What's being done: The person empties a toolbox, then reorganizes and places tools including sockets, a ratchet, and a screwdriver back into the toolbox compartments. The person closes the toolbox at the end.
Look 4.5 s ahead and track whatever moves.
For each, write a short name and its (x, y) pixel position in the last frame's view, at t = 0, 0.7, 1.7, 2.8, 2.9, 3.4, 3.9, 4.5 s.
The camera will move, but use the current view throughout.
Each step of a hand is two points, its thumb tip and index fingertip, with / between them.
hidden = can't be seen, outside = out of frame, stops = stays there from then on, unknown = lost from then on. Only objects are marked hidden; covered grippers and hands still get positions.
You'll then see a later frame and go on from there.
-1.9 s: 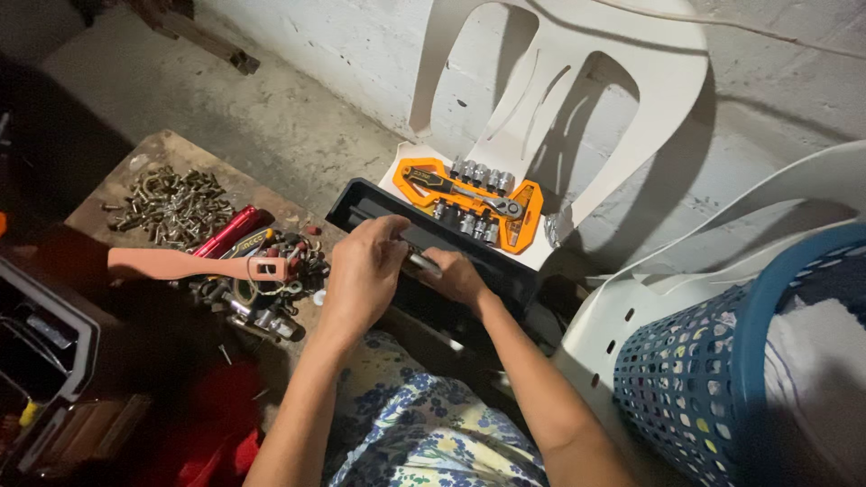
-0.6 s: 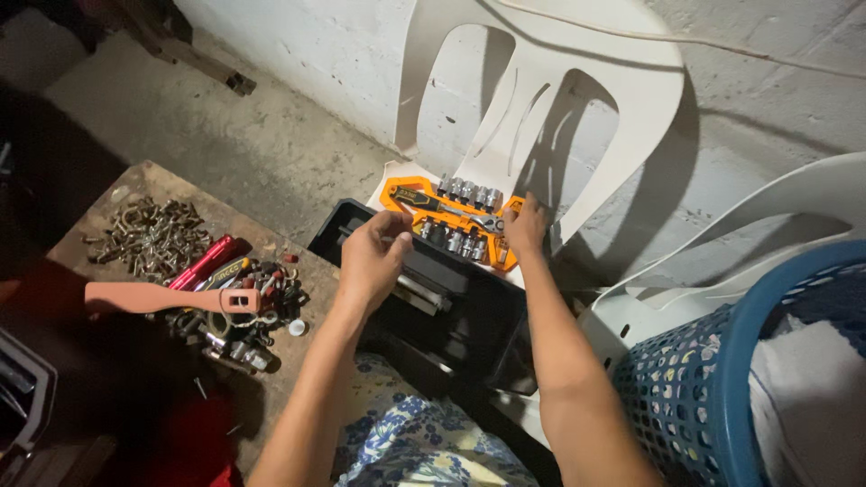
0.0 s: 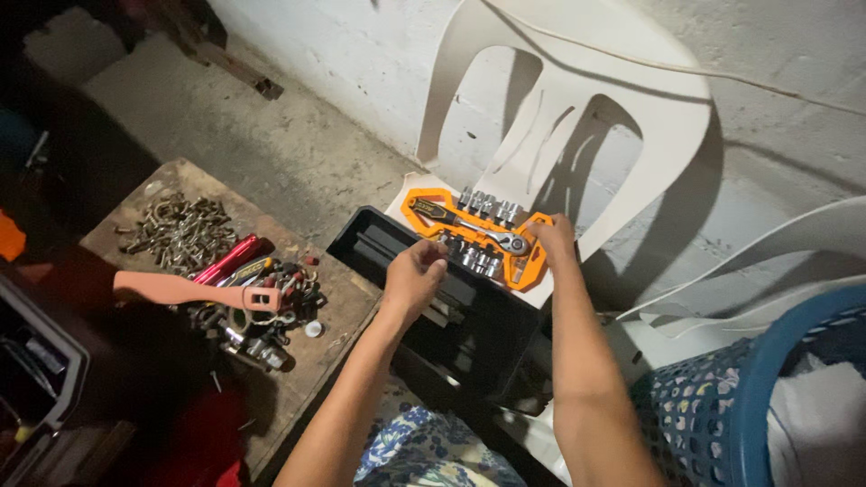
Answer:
orange ratchet and socket set: (476, 233) (459, 234) (455, 231) (374, 277) (375, 275) (377, 284) (314, 292) outside
left hand: (442, 263)/(443, 254) (435, 268)/(433, 258) (363, 215)/(387, 199) (283, 263)/(301, 248) (283, 267)/(300, 254) (243, 282)/(285, 258) (122, 319)/(185, 279) outside
right hand: (528, 223)/(536, 222) (524, 208)/(527, 213) (575, 193)/(566, 198) (520, 201)/(504, 208) (520, 201)/(502, 205) (522, 203)/(503, 210) (485, 176)/(466, 186) (108, 169)/(113, 199)

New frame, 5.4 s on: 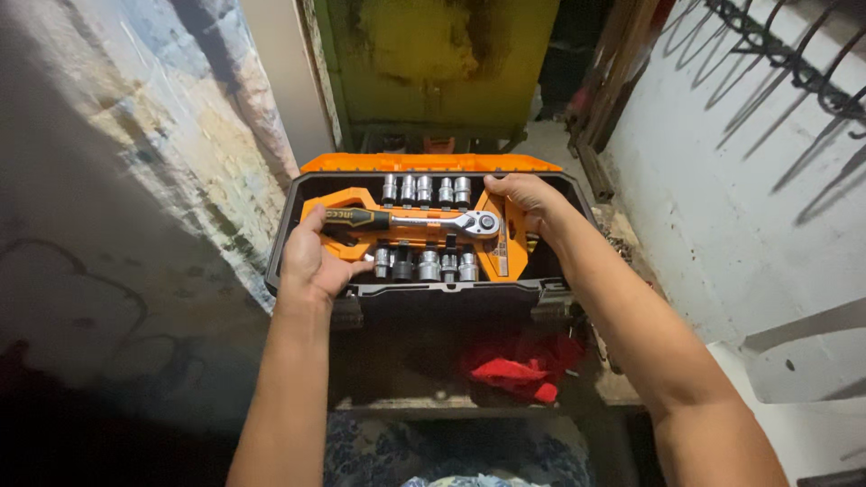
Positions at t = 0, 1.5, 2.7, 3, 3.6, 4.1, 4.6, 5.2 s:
orange ratchet and socket set: (417, 225) (421, 240) (428, 247) stops
black toolbox tray: (737, 468) (737, 468) (737, 468) (737, 468) (737, 468) (737, 468) (737, 468) (709, 443)
left hand: (319, 205)/(352, 198) (339, 184)/(343, 178) (427, 210)/(422, 189) (522, 207)/(527, 186) (721, 324)/(741, 306) (760, 400)/(783, 386) (768, 412)/(786, 400) (749, 399)/(761, 390)
right hand: (487, 175)/(485, 189) (491, 210)/(503, 203) (499, 176)/(504, 171) (542, 201)/(546, 193) (694, 258)/(694, 247) (763, 388)/(763, 383) (747, 435)/(747, 432) (674, 450)/(679, 452)

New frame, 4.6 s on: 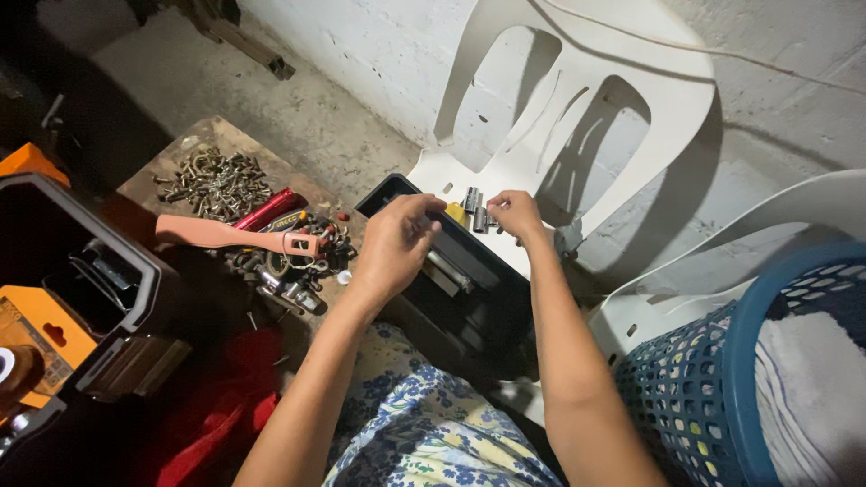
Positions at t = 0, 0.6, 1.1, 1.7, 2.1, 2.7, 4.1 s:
black toolbox tray: (453, 268) (446, 267) (451, 255) (474, 191) (472, 165) (465, 208) (449, 243)
gray metal tubular wrench: (449, 272) (449, 272) (459, 263) (492, 220) (493, 249) (489, 287) (417, 269)
left hand: (435, 226)/(439, 205) (422, 224)/(426, 207) (410, 226)/(413, 210) (391, 221)/(395, 204) (388, 217)/(383, 190) (455, 251)/(414, 208) (448, 237)/(444, 234)
right hand: (489, 209)/(490, 206) (466, 259)/(472, 255) (482, 253)/(491, 247) (519, 202)/(530, 194) (524, 181)/(531, 180) (506, 213)/(512, 207) (478, 239)/(484, 230)

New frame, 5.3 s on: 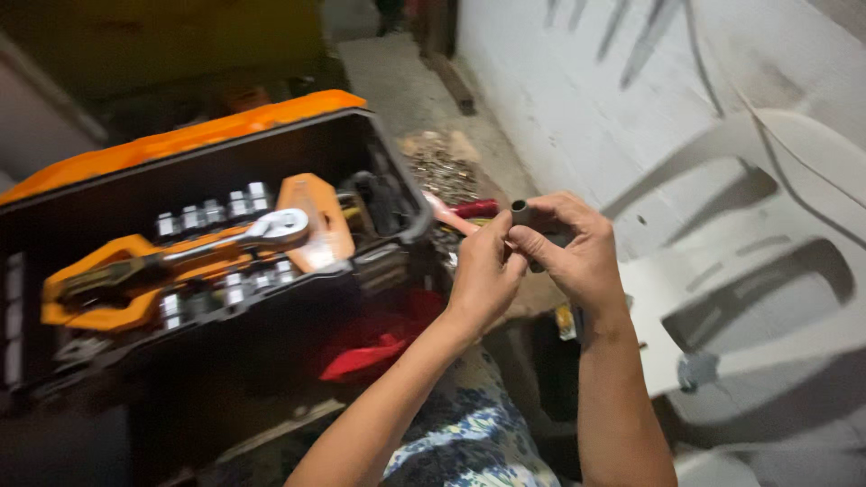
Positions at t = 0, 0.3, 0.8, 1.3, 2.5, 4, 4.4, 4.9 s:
black toolbox tray: (558, 338) (558, 338) (558, 338) (558, 338) (558, 338) (558, 338) (558, 338) (576, 321)
gray metal tubular wrench: (525, 225) (429, 177) (313, 153) (318, 161) (339, 184) (332, 182) stops
left hand: (521, 245)/(525, 222) (414, 208)/(401, 177) (280, 212)/(267, 191) (284, 211)/(272, 196) (297, 220)/(289, 206) (450, 216)/(457, 193) (579, 273)/(592, 256) (590, 286)/(597, 271)
right hand: (515, 234)/(522, 214) (423, 183)/(428, 163) (312, 155)/(310, 144) (317, 160)/(311, 138) (364, 206)/(378, 184) (484, 168)/(487, 173) (589, 252)/(597, 251) (552, 307)/(563, 304)

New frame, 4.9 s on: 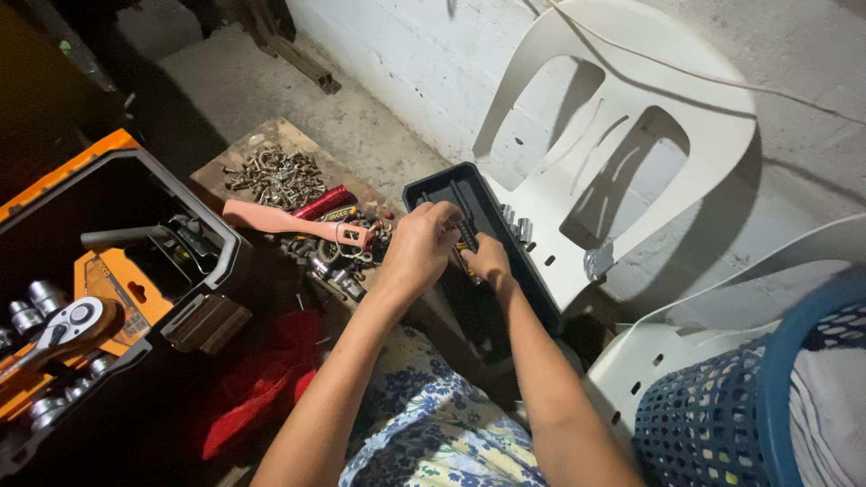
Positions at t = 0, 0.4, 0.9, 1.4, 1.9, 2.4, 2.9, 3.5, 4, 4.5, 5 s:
black toolbox tray: (483, 260) (504, 214) (191, 141) outside outside outside outside outside outside outside outside
left hand: (455, 232)/(456, 215) (434, 223)/(435, 206) (262, 195)/(247, 166) outside outside outside outside outside outside outside outside
right hand: (464, 254)/(474, 246) (489, 198)/(506, 184) (263, 128)/(254, 85) outside outside outside outside outside outside outside outside

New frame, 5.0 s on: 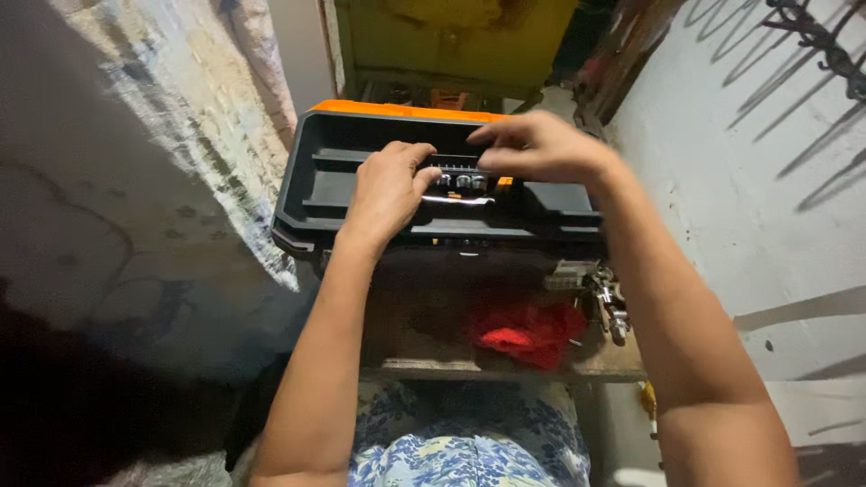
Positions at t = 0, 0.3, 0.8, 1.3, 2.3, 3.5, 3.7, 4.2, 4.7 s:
black toolbox tray: (457, 183) (454, 177) (443, 174) (451, 185) (797, 202) (715, 414) (704, 414) (720, 425) (720, 425)
left hand: (438, 171)/(432, 149) (416, 148)/(408, 123) (393, 151)/(388, 131) (425, 182)/(413, 147) (720, 215)/(754, 193) (748, 407)/(766, 388) (736, 395)/(763, 388) (776, 376)/(803, 361) (637, 191)/(652, 171)
right hand: (487, 164)/(475, 143) (462, 182)/(457, 151) (453, 180)/(445, 151) (462, 189)/(454, 157) (791, 215)/(815, 187) (706, 402)/(722, 401) (691, 403)/(704, 405) (752, 344)/(758, 333) (620, 202)/(627, 187)

